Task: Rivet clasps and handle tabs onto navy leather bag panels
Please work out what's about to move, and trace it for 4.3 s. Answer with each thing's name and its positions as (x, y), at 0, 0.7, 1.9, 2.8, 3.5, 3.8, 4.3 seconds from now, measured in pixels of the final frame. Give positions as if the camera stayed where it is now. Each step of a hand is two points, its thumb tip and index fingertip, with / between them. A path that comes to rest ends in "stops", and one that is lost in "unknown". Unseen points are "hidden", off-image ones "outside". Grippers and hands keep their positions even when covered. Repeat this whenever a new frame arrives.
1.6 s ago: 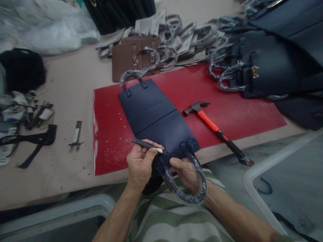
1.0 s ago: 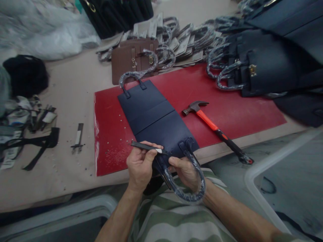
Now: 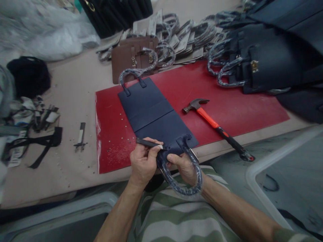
claw hammer with orange and black handle: (214, 124) (214, 124) (214, 124) (236, 128) (279, 162) (224, 136) (220, 131)
flat dark metal punch: (150, 143) (151, 143) (159, 150) (163, 146) stops
left hand: (158, 145)/(156, 143) (159, 146)/(157, 143) (163, 150)/(165, 147) (166, 149)/(167, 148) (166, 149)/(168, 148) (166, 149)/(168, 148) (165, 149)/(166, 146)
right hand: (166, 155)/(167, 161) (166, 154)/(167, 162) (203, 150)/(200, 150) (228, 146)/(230, 155) (253, 176)/(249, 184) (225, 150)/(231, 158) (193, 145)/(195, 141)

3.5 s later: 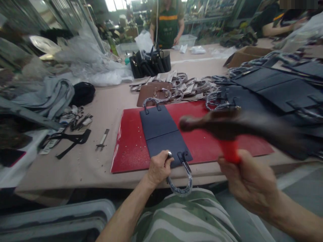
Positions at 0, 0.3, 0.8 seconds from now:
claw hammer with orange and black handle: (231, 153) (211, 147) (212, 150)
right hand: (220, 160)/(220, 168) (211, 155)/(216, 163) (192, 158)/(194, 156)

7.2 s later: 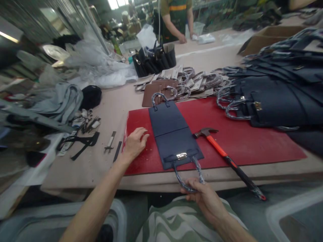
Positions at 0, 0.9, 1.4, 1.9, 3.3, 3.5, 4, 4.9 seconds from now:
two-pronged metal punch with white tape: (111, 142) (113, 140) (122, 142) (155, 147) (153, 148) (154, 148) (156, 149) (157, 149)
left hand: (148, 135)/(149, 132) (119, 143)/(112, 145) (128, 143)/(129, 143) (162, 149)/(164, 149) (160, 153)/(162, 151) (160, 153)/(163, 151) (163, 154)/(166, 152) (164, 155)/(167, 152)
right hand: (190, 180)/(189, 184) (188, 176)/(191, 182) (200, 183)/(193, 172) (215, 167)/(197, 161) (172, 164)/(170, 170) (172, 164)/(169, 168) (171, 166)/(170, 173) (172, 165)/(169, 174)

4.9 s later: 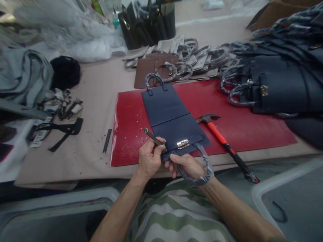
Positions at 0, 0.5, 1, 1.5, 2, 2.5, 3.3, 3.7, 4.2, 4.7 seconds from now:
claw hammer with orange and black handle: (224, 141) (224, 141) (226, 143) (230, 148) outside (245, 138) (243, 142) stops
two-pronged metal punch with white tape: (155, 139) (162, 142) (165, 143) (167, 144) (166, 143) (165, 145) (168, 135) (174, 132) (179, 125) (175, 126)
left hand: (162, 144)/(164, 141) (165, 148)/(168, 145) (167, 150)/(169, 147) (168, 150)/(171, 148) (168, 150)/(172, 148) (167, 150)/(170, 148) (176, 136)/(175, 136) (182, 134)/(182, 135) (188, 129)/(188, 130) (184, 129)/(184, 130)
right hand: (170, 155)/(167, 163) (178, 161)/(171, 164) (229, 156)/(227, 152) (229, 143)/(227, 148) (291, 168)/(269, 168) (246, 140)/(247, 146) (198, 164)/(191, 162) (206, 148)/(196, 152) (195, 147)/(191, 147) (194, 149)/(188, 149)

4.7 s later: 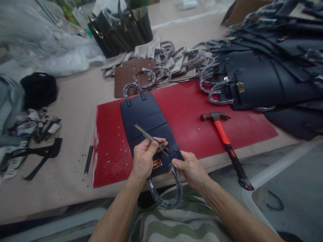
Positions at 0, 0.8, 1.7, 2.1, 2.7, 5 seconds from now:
navy leather bag panel with handles and gold clasp: (149, 131) (148, 132) (149, 134) (149, 133) (133, 111) (133, 111)
two-pronged metal punch with white tape: (151, 138) (154, 140) (157, 143) (161, 145) (169, 150) hidden
left hand: (159, 141)/(162, 140) (162, 144)/(165, 142) (164, 148)/(168, 144) (166, 151)/(170, 147) (172, 156)/(175, 154) unknown
right hand: (171, 161)/(169, 160) (170, 161)/(168, 160) (172, 165)/(172, 164) (171, 166)/(171, 164) (208, 160)/(206, 154) unknown

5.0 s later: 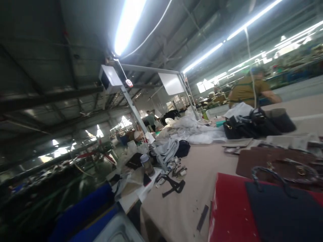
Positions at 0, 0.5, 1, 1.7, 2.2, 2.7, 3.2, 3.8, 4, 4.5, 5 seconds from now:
navy leather bag panel with handles and gold clasp: (285, 215) (285, 215) (285, 215) outside outside outside outside outside stops
two-pronged metal punch with white tape: hidden hidden (219, 221) (200, 225) (200, 225) (200, 225) (200, 225) (201, 219) (201, 219) (190, 215) (193, 210)

